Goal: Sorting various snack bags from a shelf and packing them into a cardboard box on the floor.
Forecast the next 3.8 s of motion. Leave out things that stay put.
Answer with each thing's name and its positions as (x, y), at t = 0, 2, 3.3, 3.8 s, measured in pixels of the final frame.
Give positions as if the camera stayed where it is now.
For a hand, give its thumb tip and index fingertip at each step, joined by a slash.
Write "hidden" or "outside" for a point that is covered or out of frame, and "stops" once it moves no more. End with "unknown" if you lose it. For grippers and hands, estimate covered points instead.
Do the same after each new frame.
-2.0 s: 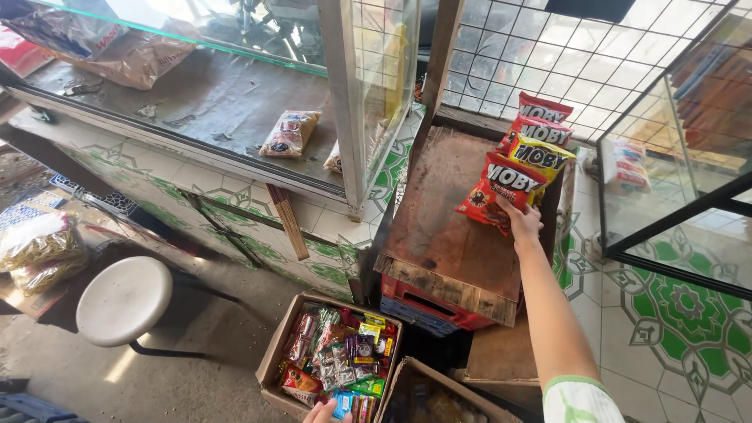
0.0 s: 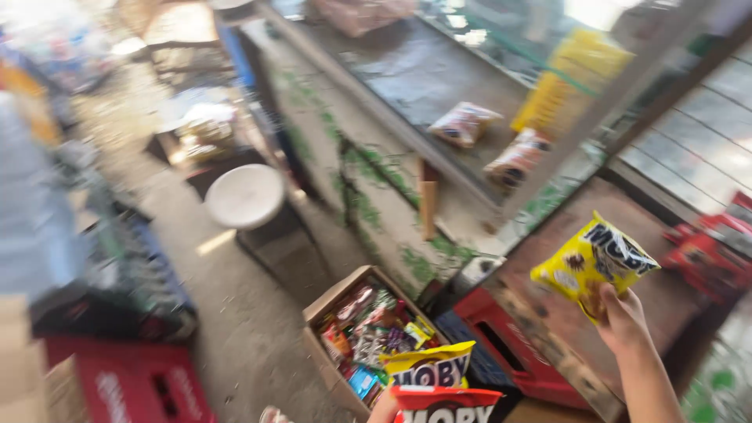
yellow Moby snack bag: (591, 263) hidden outside outside
right hand: (603, 284)/(598, 275) outside outside outside

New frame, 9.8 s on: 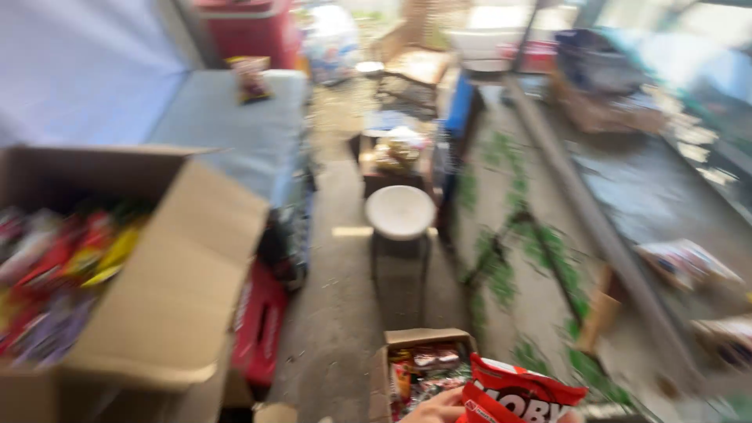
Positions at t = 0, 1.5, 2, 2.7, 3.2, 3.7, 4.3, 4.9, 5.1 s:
red Moby snack bag: (499, 412) hidden hidden (43, 135) (56, 164) outside outside outside outside
red Moby snack bag: (525, 388) hidden hidden (80, 161) (65, 201) outside stops
red Moby snack bag: hidden (44, 202) (27, 204) (16, 180) stops
red Moby snack bag: hidden (47, 245) (47, 245) (47, 245) (47, 245) (47, 245) (47, 245) (47, 245) (45, 265)
right hand: (527, 397)/(526, 359) (47, 192)/(24, 195) (40, 202)/(7, 190) (87, 176)/(75, 158) (90, 204)/(51, 211) (100, 170)/(31, 194) (108, 193)/(88, 197) (72, 221)/(57, 220) (80, 256)/(43, 260)

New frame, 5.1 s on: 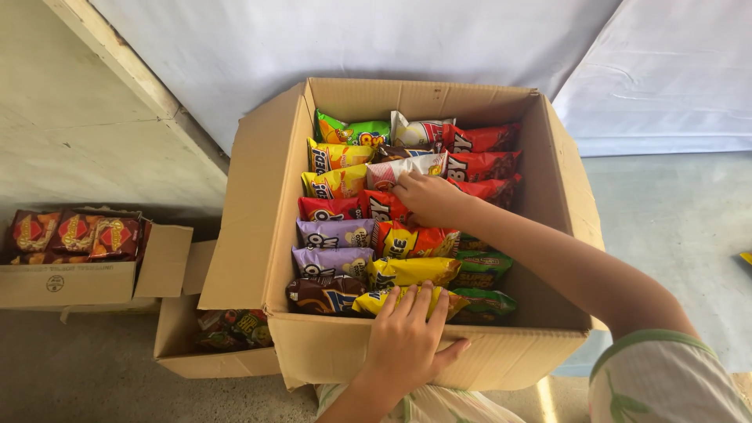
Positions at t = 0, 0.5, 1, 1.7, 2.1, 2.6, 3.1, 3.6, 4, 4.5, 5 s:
red Moby snack bag: (488, 194) (488, 194) (488, 194) (488, 194) (488, 194) (488, 194) (488, 194) (488, 194) (488, 194) (471, 225) (465, 221)
yellow Moby snack bag: (409, 302) (432, 306) (430, 306) (404, 267) (418, 278) stops
yellow Moby snack bag: (412, 271) (412, 271) (412, 271) (432, 248) (425, 254) (428, 237) (422, 251) (415, 236) (427, 240) stops
red Moby snack bag: (390, 206) (481, 157) (479, 203) (419, 295) (406, 303) (409, 301) (422, 307) stops
orange and yellow cheese snack bag: (416, 241) (416, 241) (416, 241) (416, 241) (416, 241) (416, 241) (430, 212) (399, 202) (398, 211) (416, 203) (416, 203)
left hand: (465, 344)/(441, 291) (416, 307)/(419, 281) (409, 316)/(417, 289) (434, 260)/(440, 240) (404, 247)/(412, 243) (409, 230)/(419, 231) (411, 246)/(417, 240) (405, 277)/(406, 277) (413, 264)/(420, 243) (428, 286)/(414, 212) (441, 322)/(449, 249)
right hand: (411, 219)/(400, 194) (497, 176)/(495, 136) (512, 210)/(500, 175) (456, 310)/(443, 278) (439, 306)/(421, 289) (442, 315)/(431, 305) (437, 243)/(429, 240) (420, 196)/(418, 188) (421, 213)/(415, 208) (482, 222)/(474, 195) (482, 217)/(473, 190)

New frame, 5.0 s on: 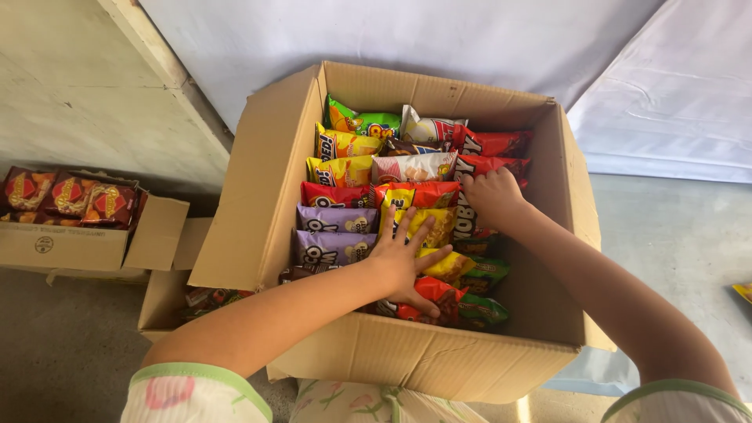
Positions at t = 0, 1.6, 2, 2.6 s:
left hand: (433, 320)/(449, 247) outside/(165, 395) outside outside

